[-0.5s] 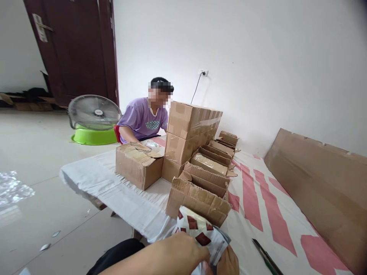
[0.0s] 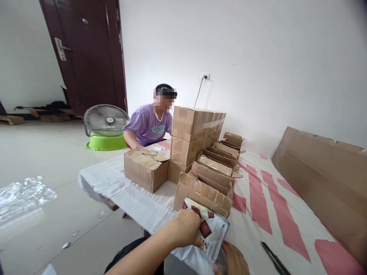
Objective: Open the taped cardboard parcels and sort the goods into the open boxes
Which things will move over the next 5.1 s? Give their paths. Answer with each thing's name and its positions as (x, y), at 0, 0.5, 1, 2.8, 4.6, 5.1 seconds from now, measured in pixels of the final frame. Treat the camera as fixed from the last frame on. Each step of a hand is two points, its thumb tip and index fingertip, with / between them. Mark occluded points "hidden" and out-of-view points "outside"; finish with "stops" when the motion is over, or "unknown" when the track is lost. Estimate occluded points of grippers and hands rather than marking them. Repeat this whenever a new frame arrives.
open cardboard box with upright flaps: (205, 194) (205, 194) (205, 194) (205, 194) (205, 194) (212, 184)
opened cardboard box with shiny taped flap: (217, 166) (217, 166) (217, 166) (217, 166) (220, 165) (225, 150)
left hand: (205, 249)/(195, 232) (197, 235)/(197, 228) (204, 239)/(195, 232) (188, 226)/(197, 229) (194, 226)/(186, 199) (194, 234)/(206, 214)
right hand: (216, 263)/(221, 244) (215, 263)/(217, 249) (214, 263)/(218, 248) (217, 265)/(221, 250) (224, 160)/(225, 158) unknown

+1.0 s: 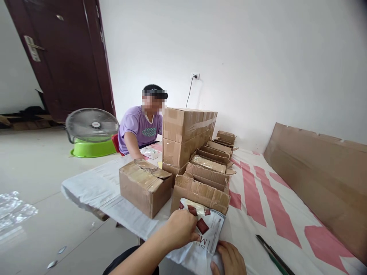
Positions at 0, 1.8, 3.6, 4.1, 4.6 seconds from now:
white Super Meal snack pouch: (203, 227) (200, 232) (202, 222) (204, 222) (211, 202)
open cardboard box with upright flaps: (202, 191) (202, 191) (202, 191) (207, 182) (210, 176)
opened cardboard box with shiny taped flap: (210, 163) (210, 163) (216, 164) (217, 148) (217, 148)
left hand: (200, 239)/(192, 233) (183, 229)/(192, 230) (191, 227)/(181, 201) (191, 236)/(202, 214) (201, 214)/(209, 195)
right hand: (212, 262)/(215, 247) (215, 264)/(218, 247) (217, 158)/(219, 156) unknown

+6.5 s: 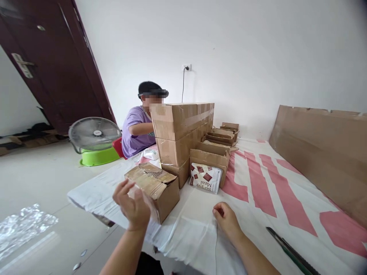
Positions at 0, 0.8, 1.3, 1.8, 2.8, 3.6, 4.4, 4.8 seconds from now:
taped cardboard parcel with purple contents: (155, 191) (211, 206) (219, 210) (235, 222) (232, 220) (231, 222) (223, 231) (223, 232)
green utility knife: (291, 251) (291, 251) (294, 242) (297, 232) hidden (319, 263) hidden hidden
left hand: (140, 189)/(136, 184) (180, 188)/(187, 189) (190, 189)/(194, 187) (209, 204)/(207, 191) (212, 205)/(209, 188) (211, 205)/(208, 202) (217, 223)/(216, 212) (219, 214)/(220, 222)
right hand: (215, 210)/(214, 211) (239, 196)/(230, 195) (256, 221)/(256, 218) (294, 228)/(296, 225) (269, 209)/(255, 210) (294, 211)/(289, 207) (229, 219)/(231, 212) (232, 211)/(225, 210)

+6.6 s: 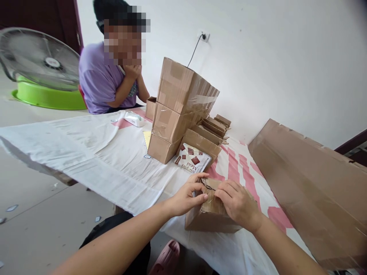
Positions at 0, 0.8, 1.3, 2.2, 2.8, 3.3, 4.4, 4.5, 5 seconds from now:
taped cardboard parcel with purple contents: (213, 210) (213, 210) (214, 208) (222, 207) (222, 207) (223, 207) (224, 212) (224, 212) (225, 207)
left hand: (210, 196)/(203, 201) (211, 197)/(204, 201) (210, 197)/(204, 201) (205, 195)/(207, 195) (208, 196)/(209, 195) (211, 196)/(211, 194) (213, 206)/(212, 194) (214, 218)/(213, 188) (204, 219)/(212, 176)
right hand: (218, 195)/(214, 199) (217, 196)/(217, 198) (224, 195)/(228, 194) outside (238, 264)/(232, 262) (232, 271)/(225, 264) (264, 225)/(257, 222) (254, 226)/(252, 223) (227, 231)/(224, 211)

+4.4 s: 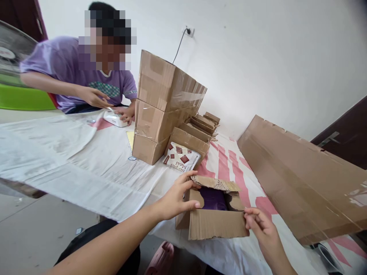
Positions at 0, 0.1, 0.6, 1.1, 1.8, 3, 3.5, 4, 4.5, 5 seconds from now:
taped cardboard parcel with purple contents: (213, 208) (213, 208) (214, 202) (213, 201) (215, 201) (214, 201) (215, 204) (217, 204) (217, 204) (217, 201)
left hand: (201, 203)/(201, 191) (202, 215)/(202, 185) (194, 217)/(201, 174) (197, 217)/(199, 170) (194, 216)/(198, 167) (197, 212)/(197, 168) (194, 198)/(195, 168) (191, 192)/(192, 181) (161, 167)/(159, 167) (131, 157)/(125, 150)
right hand: (250, 215)/(245, 213) (242, 217)/(240, 214) (216, 226)/(214, 207) (226, 202)/(228, 197) (241, 195)/(240, 195) (223, 193)/(219, 182) unknown

